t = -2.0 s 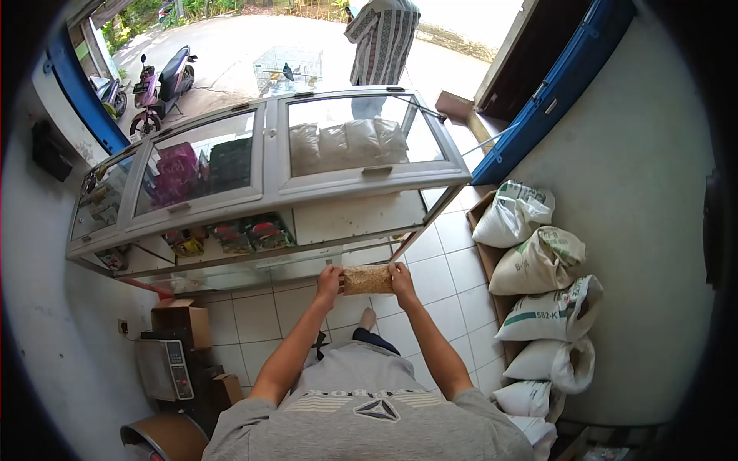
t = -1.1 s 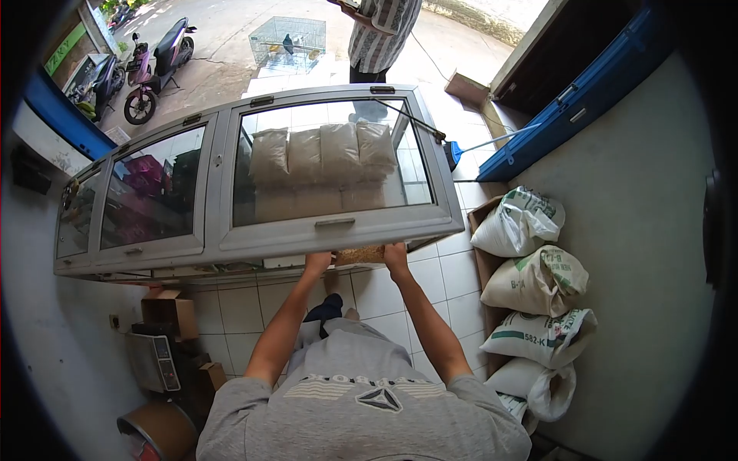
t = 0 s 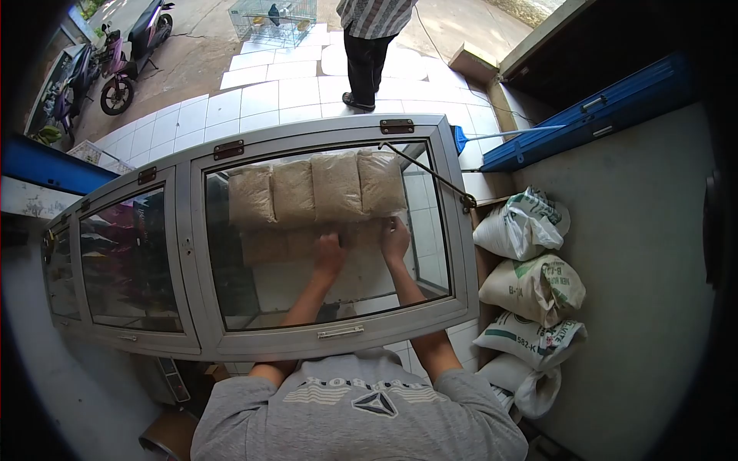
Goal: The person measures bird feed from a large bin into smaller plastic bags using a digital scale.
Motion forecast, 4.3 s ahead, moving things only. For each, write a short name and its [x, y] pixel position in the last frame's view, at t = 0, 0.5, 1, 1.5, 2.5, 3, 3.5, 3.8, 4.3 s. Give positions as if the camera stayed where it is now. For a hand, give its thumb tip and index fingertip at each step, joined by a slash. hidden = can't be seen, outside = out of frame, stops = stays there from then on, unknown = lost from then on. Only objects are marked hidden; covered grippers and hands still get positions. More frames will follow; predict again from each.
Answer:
left hand: [336, 240]/[333, 234] [351, 251]/[353, 226] [356, 258]/[361, 240] [348, 259]/[351, 247] [362, 256]/[363, 228] [351, 251]/[345, 223] [349, 311]/[337, 290] [330, 369]/[312, 351] [278, 442]/[267, 431]
right hand: [386, 217]/[390, 219] [394, 229]/[396, 228] [372, 242]/[374, 237] [391, 229]/[391, 224] [380, 233]/[371, 226] [406, 234]/[404, 223] [359, 297]/[354, 289] [317, 356]/[308, 350] [269, 427]/[265, 423]

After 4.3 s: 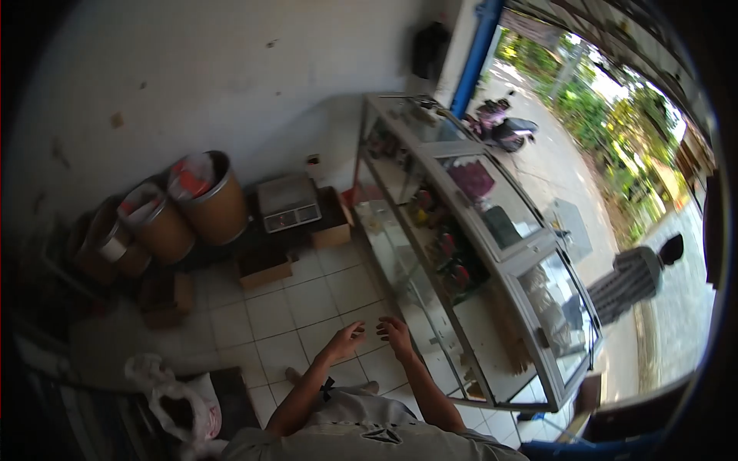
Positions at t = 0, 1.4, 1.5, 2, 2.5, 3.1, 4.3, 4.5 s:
yellow plastic scoop: hidden [145, 203] [145, 203] [145, 203] [154, 214] [151, 217] [151, 222] [156, 225]
left hand: [366, 334]/[363, 322] [152, 267]/[153, 270] [146, 262]/[148, 265] [128, 234]/[131, 239] [125, 216]/[125, 225] [126, 220]/[128, 228] [124, 218]/[128, 220] [122, 216]/[125, 219]
right hand: [385, 324]/[380, 320] [168, 255]/[167, 256] [163, 249]/[163, 249] [141, 203]/[141, 202] [154, 207]/[157, 201] [152, 210]/[152, 207] [158, 211]/[157, 206] [163, 215]/[162, 209]

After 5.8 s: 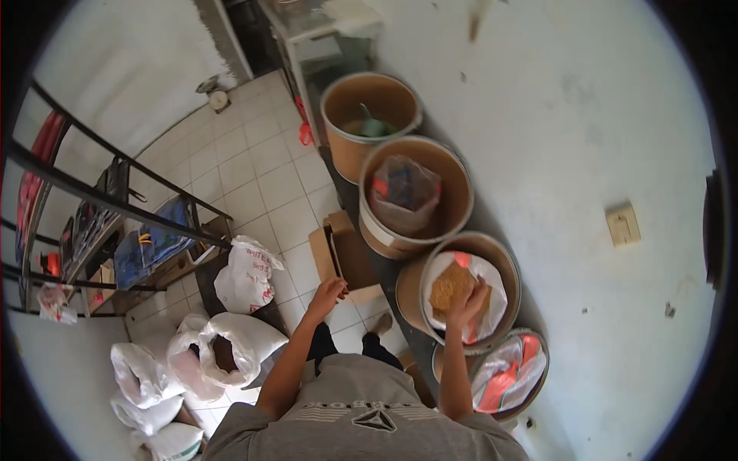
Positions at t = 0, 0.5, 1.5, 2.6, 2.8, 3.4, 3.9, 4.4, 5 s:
clear plastic bag: hidden hidden hidden [343, 4] [344, 4] outside [339, 35] [315, 145] [247, 257]
left hand: [343, 282]/[345, 287] [239, 243]/[245, 246] [227, 106]/[232, 110] [329, 5]/[334, 3] [332, 5]/[334, 5] outside [334, 39]/[337, 43] [287, 141]/[295, 138] [259, 232]/[264, 229]
right hand: [472, 283]/[478, 277] [302, 223]/[306, 230] [310, 78]/[318, 76] [349, 18]/[351, 16] [349, 16]/[351, 14] outside/[370, 0] [331, 47]/[346, 49] [264, 171]/[273, 175] [229, 240]/[234, 245]

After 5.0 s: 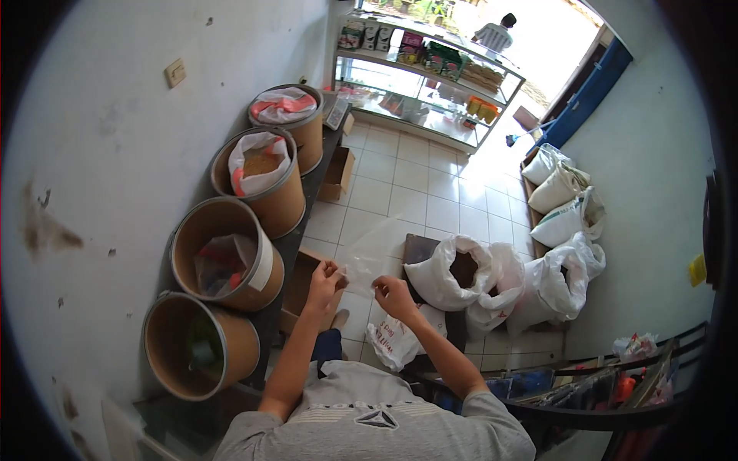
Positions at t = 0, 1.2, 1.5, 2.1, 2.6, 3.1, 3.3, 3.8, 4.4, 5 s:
yellow plastic scoop: hidden [265, 160] [265, 160] [265, 160] [265, 160] [265, 160] [265, 160] [265, 160] [265, 160] [269, 192]
clear plastic bag: [366, 256] [378, 184] [409, 158] [413, 139] [383, 118] [336, 96] [317, 98] [300, 124] [302, 136] [317, 166]
left hand: [342, 268]/[336, 269] [357, 172]/[364, 174] [395, 154]/[401, 161] [392, 127]/[398, 128] [373, 114]/[380, 119] [318, 92]/[323, 92] [308, 98]/[313, 97] [292, 127]/[297, 124] [295, 146]/[298, 141] [321, 177]/[322, 174]
right hand: [377, 289]/[375, 282] [390, 180]/[387, 186] [422, 146]/[416, 148] [425, 139]/[420, 144] [393, 106]/[388, 109] [348, 84]/[345, 84] [328, 91]/[324, 92] [307, 121]/[293, 123] [304, 131]/[296, 134] [267, 182]/[262, 184]

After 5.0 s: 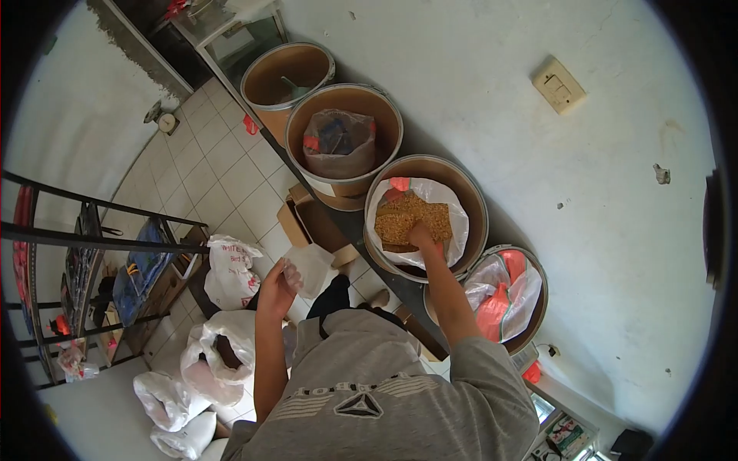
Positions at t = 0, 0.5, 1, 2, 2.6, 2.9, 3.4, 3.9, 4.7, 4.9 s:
yellow plastic scoop: [397, 228] [396, 228] [396, 222] [398, 218] [470, 244] [493, 272] [494, 272] [485, 234] [419, 222] [414, 223]
clear plastic bag: [309, 270] [291, 249] [301, 229] [319, 215] [442, 205] [461, 239] [464, 247] [448, 232] [376, 193] [377, 189]
left hand: [282, 260]/[287, 264] [267, 239]/[273, 244] [276, 218]/[281, 225] [292, 201]/[303, 203] [428, 174]/[432, 182] [470, 217]/[469, 225] [485, 248]/[485, 254] [463, 213]/[464, 218] [367, 177]/[370, 180] [369, 175]/[369, 179]
right hand: [409, 231]/[413, 227] [411, 233]/[413, 227] [410, 220]/[414, 220] [422, 207]/[420, 211] [500, 250]/[484, 243] [519, 287]/[503, 278] [525, 284]/[524, 278] [514, 235]/[521, 231] [431, 216]/[444, 209] [435, 217]/[447, 219]

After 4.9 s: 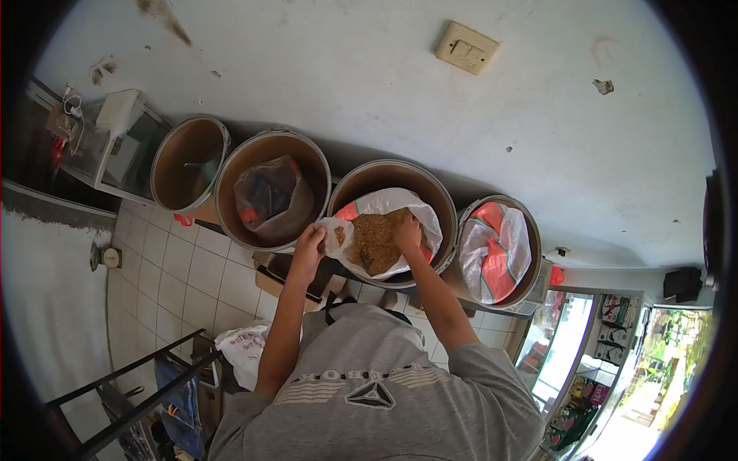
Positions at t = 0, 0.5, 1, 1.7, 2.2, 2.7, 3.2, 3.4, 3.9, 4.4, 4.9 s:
clear plastic bag: [337, 236] [333, 235] [335, 236] [337, 236] [342, 235] [390, 233] [492, 295] [524, 325] [545, 353] [557, 327] [563, 299]
left hand: [322, 228]/[324, 231] [318, 227]/[321, 229] [321, 229]/[325, 232] [321, 231]/[326, 236] [330, 226]/[334, 230] [389, 224]/[376, 200] [470, 276]/[452, 273] [518, 308]/[506, 306] [552, 343]/[545, 347] [559, 312]/[552, 310] [560, 291]/[555, 288]
right hand: [398, 218]/[409, 212] [410, 227]/[412, 223] [398, 224]/[403, 225] [387, 230]/[391, 231] [377, 220]/[379, 225] [408, 213]/[403, 218] [528, 289]/[524, 284] [550, 328]/[546, 327] [549, 360]/[550, 356] [565, 336]/[564, 331] [571, 305]/[571, 302]

